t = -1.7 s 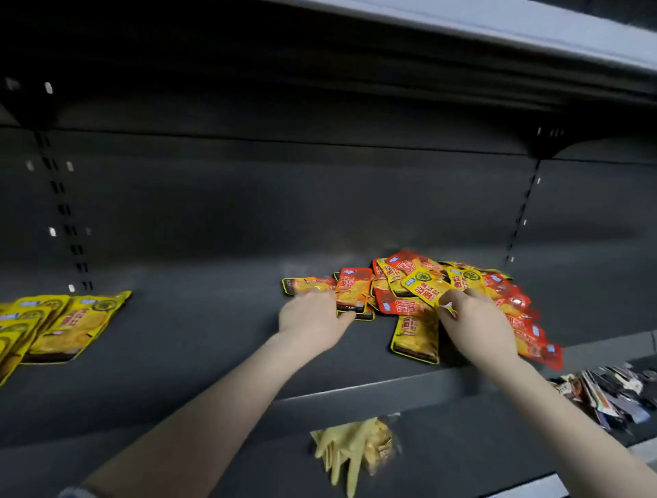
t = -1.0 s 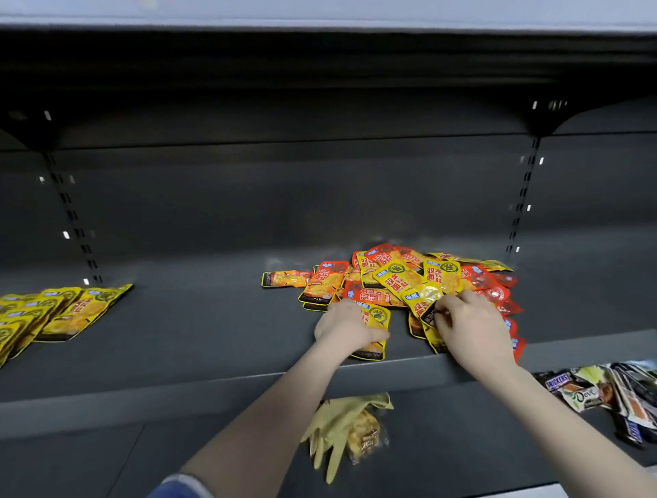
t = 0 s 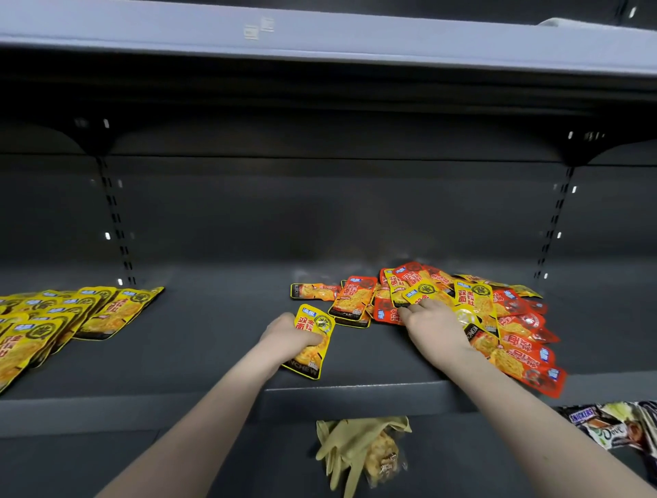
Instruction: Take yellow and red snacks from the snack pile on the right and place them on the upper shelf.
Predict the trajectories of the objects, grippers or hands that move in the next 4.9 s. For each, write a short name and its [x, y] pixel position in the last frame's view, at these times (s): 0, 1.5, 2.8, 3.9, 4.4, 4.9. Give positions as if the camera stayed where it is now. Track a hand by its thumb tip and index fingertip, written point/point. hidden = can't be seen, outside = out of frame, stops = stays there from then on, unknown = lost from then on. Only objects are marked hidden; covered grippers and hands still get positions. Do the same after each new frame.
yellow snack packet: [309, 341] [277, 332] [93, 308] [118, 321] [122, 318] [100, 321]
red snack packet: [391, 312] [376, 319] [211, 290] [210, 296] [206, 297] [170, 291]
left hand: [322, 339]/[308, 332] [288, 329]/[282, 320] [93, 301]/[95, 263] [131, 310]/[120, 295] [135, 309]/[132, 290] [67, 284]/[60, 270]
right hand: [429, 353]/[420, 336] [371, 330]/[373, 316] [199, 294]/[202, 285] [201, 300]/[203, 290] [198, 299]/[199, 289] [158, 286]/[162, 271]

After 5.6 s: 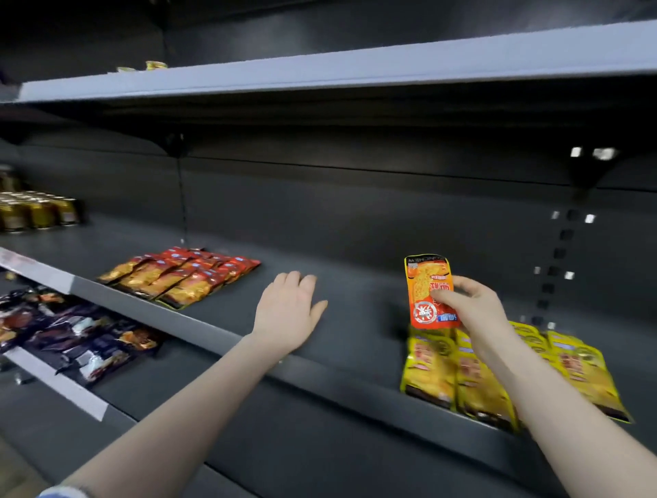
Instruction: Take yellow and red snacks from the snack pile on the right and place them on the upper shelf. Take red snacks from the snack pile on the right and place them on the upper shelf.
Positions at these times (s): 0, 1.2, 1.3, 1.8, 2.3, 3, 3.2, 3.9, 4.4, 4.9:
red snack packet: [430, 292] [271, 264] [272, 264] [265, 273] [266, 280] stops
left hand: [319, 295]/[305, 275] [206, 246]/[211, 240] [208, 246]/[213, 239] [214, 250]/[220, 245] [212, 250]/[216, 247] [209, 247]/[216, 243] [209, 247]/[216, 244] [211, 245]/[218, 239] [266, 255]/[271, 247] [467, 304]/[460, 288]
right hand: [422, 290]/[426, 279] [271, 262]/[281, 248] [273, 258]/[283, 250] [264, 261]/[272, 255] [270, 279]/[274, 265] [251, 277]/[266, 276] [254, 277]/[265, 270] [268, 275]/[281, 273] [342, 289]/[356, 285] [565, 365]/[575, 356]

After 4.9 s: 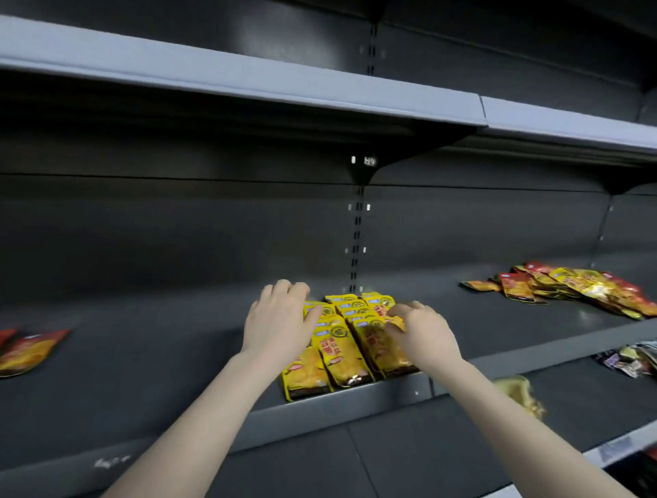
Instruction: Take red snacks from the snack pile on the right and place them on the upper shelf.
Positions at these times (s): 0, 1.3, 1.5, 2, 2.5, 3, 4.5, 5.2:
red snack packet: [480, 285] [480, 285] [487, 287] [478, 286] [480, 287] [480, 303] [453, 300] [416, 305]
red snack packet: [516, 286] [516, 286] [516, 286] [516, 286] [516, 286] [516, 286] [528, 293] [509, 291]
left hand: [326, 297]/[313, 284] [511, 291]/[490, 281] [515, 293]/[498, 279] [509, 298]/[492, 290] [486, 289]/[483, 292] [496, 288]/[485, 290] [487, 289]/[463, 282] [453, 294]/[427, 284]
right hand: [390, 316]/[391, 307] [570, 296]/[564, 293] [563, 298]/[555, 293] [561, 300]/[552, 291] [561, 300]/[550, 289] [557, 288]/[553, 290] [530, 301]/[518, 283] [506, 295]/[503, 285]

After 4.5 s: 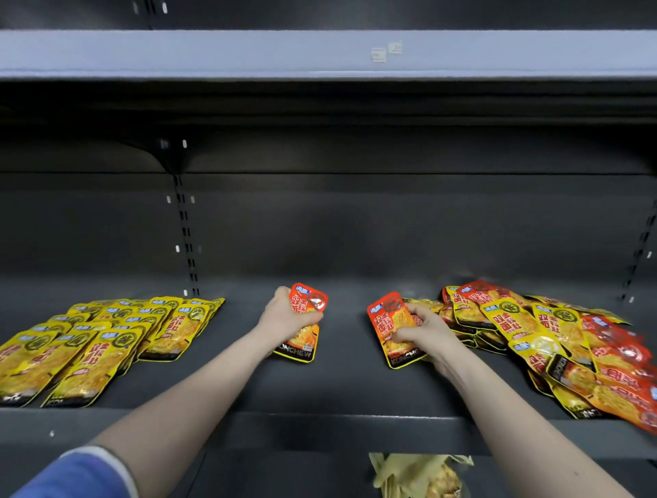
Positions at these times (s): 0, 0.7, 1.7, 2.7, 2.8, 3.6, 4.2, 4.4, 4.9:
red snack packet: [302, 322] [187, 326] outside outside outside outside outside outside outside
red snack packet: [396, 330] [310, 324] outside outside outside outside outside outside outside
left hand: [321, 315]/[296, 300] [197, 316]/[179, 298] outside outside outside outside outside outside outside
right hand: [391, 342]/[391, 312] [305, 328]/[312, 314] outside outside outside outside outside outside outside

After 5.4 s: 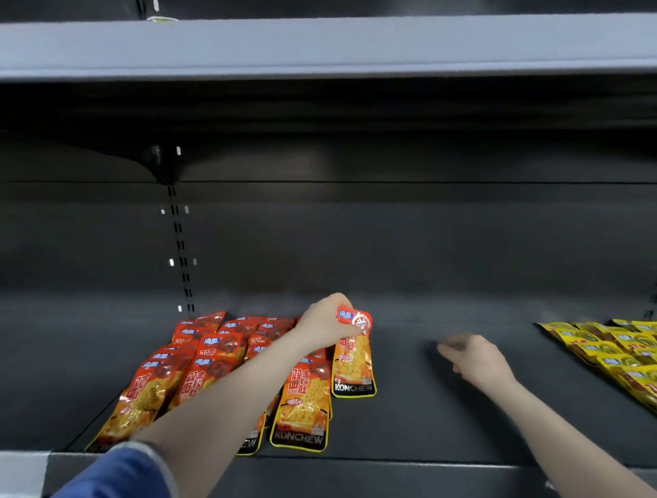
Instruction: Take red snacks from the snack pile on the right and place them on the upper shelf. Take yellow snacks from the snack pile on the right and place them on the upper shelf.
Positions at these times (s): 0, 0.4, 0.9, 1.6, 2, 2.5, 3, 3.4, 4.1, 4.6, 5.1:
left hand: [361, 329]/[352, 312] [362, 331]/[348, 323] [361, 329]/[345, 318] [360, 328]/[346, 311] [357, 337]/[345, 319] [542, 352]/[511, 329] outside outside outside outside outside
right hand: [439, 344]/[445, 342] [438, 344]/[440, 341] [438, 344]/[438, 344] [444, 346]/[443, 346] [483, 355]/[488, 354] outside outside outside outside outside outside

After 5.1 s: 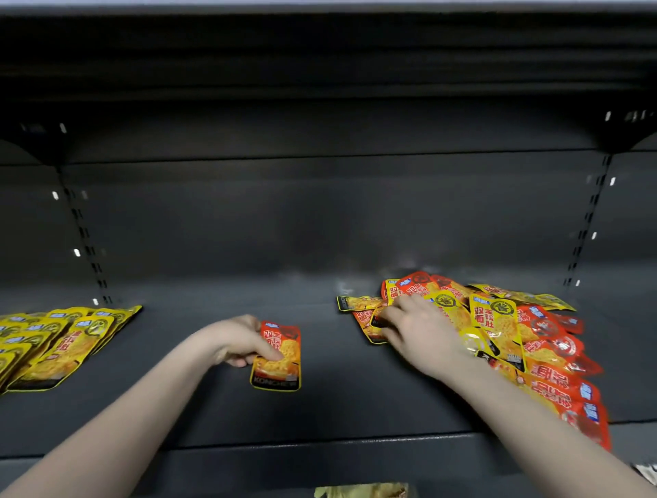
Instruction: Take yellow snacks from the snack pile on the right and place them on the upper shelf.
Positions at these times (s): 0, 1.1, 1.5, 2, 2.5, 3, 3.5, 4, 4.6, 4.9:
red snack packet: [277, 356] [255, 357] [247, 354] [251, 349] [166, 348] outside outside outside outside outside
red snack packet: [372, 324] [364, 356] [369, 351] [382, 344] [285, 334] outside outside outside outside outside
left hand: [284, 357]/[276, 346] [261, 352]/[251, 342] [257, 347]/[250, 336] [260, 341]/[264, 323] [187, 331]/[184, 309] outside outside outside outside outside
right hand: [392, 340]/[398, 328] [346, 333]/[375, 327] [346, 351]/[373, 329] [368, 339]/[374, 327] [276, 325]/[282, 312] outside outside outside outside outside

